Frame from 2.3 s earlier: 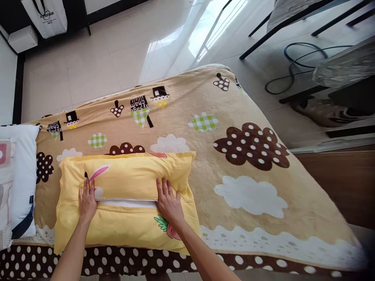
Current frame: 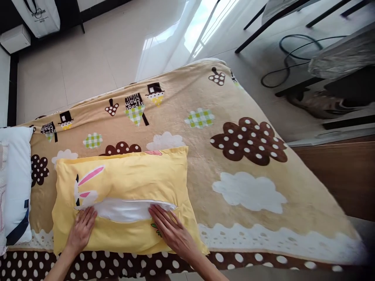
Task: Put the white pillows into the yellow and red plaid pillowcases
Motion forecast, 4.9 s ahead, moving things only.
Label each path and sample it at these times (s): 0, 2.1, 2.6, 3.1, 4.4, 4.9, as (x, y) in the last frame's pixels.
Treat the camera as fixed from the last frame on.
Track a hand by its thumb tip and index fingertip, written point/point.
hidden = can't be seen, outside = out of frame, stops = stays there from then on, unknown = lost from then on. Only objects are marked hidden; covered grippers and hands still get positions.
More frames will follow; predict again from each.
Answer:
pillow in yellow bunny pillowcase: (125, 203) (123, 176) (122, 174) (127, 192) (130, 197) (128, 194)
left hand: (87, 222)/(94, 210) (37, 228)/(35, 220) (68, 193)/(68, 193) (48, 222)/(47, 219) (84, 164)/(79, 157) (97, 175)/(91, 166)
right hand: (162, 224)/(149, 212) (235, 239)/(222, 234) (182, 197)/(183, 194) (208, 240)/(209, 237) (165, 158)/(165, 148) (141, 171)/(142, 157)

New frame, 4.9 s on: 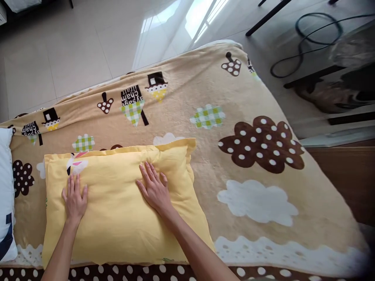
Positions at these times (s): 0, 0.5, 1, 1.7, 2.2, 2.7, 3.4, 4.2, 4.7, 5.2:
pillow in yellow bunny pillowcase: (123, 205) (126, 214) (122, 198) (124, 193) (109, 185) (110, 173) (111, 187) (115, 184) (103, 189) (104, 180)
left hand: (87, 187)/(81, 175) (77, 182)/(71, 173) (76, 178)/(69, 169) (59, 182)/(52, 180) (40, 175)/(39, 175) (68, 153)/(65, 146) (64, 206)/(55, 198) (48, 216)/(49, 214) (103, 166)/(103, 153) (72, 172)/(68, 163)
right hand: (137, 182)/(139, 166) (161, 174)/(161, 159) (157, 173)/(159, 159) (176, 171)/(184, 166) (167, 153)/(171, 150) (134, 139)/(140, 129) (154, 195)/(157, 178) unknown

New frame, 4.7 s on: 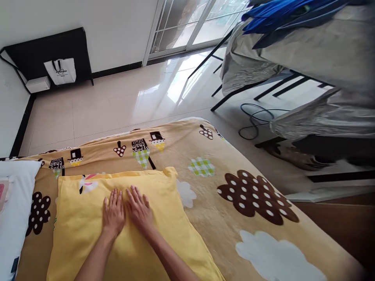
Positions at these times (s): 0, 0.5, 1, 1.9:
pillow in yellow bunny pillowcase: (124, 230) (120, 220) (120, 217) (124, 219)
left hand: (123, 205)/(123, 192) (87, 208)/(84, 198) (89, 210)/(87, 199) (69, 198)/(65, 194)
right hand: (128, 201)/(127, 190) (145, 205)/(150, 196) (145, 206)/(150, 198) (177, 192)/(181, 186)

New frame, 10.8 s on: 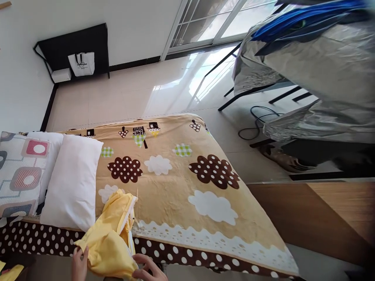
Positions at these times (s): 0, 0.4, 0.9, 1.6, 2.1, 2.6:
yellow zippered bunny pillowcase: (111, 237) (111, 226) outside (312, 251) (155, 166) (143, 166)
left hand: (90, 246)/(87, 250) (106, 253)/(103, 250) outside (122, 180)/(106, 159) (98, 138)/(97, 141) (114, 166)/(112, 159)

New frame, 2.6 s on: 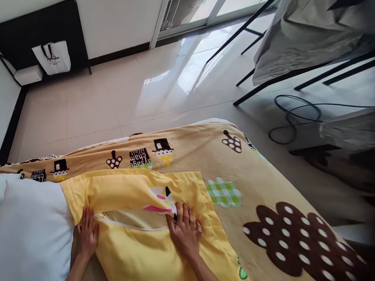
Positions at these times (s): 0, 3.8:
yellow zippered bunny pillowcase: (144, 226) (151, 215)
left hand: (95, 225)/(92, 212) (89, 223)/(84, 219)
right hand: (170, 218)/(177, 205) (194, 207)/(195, 193)

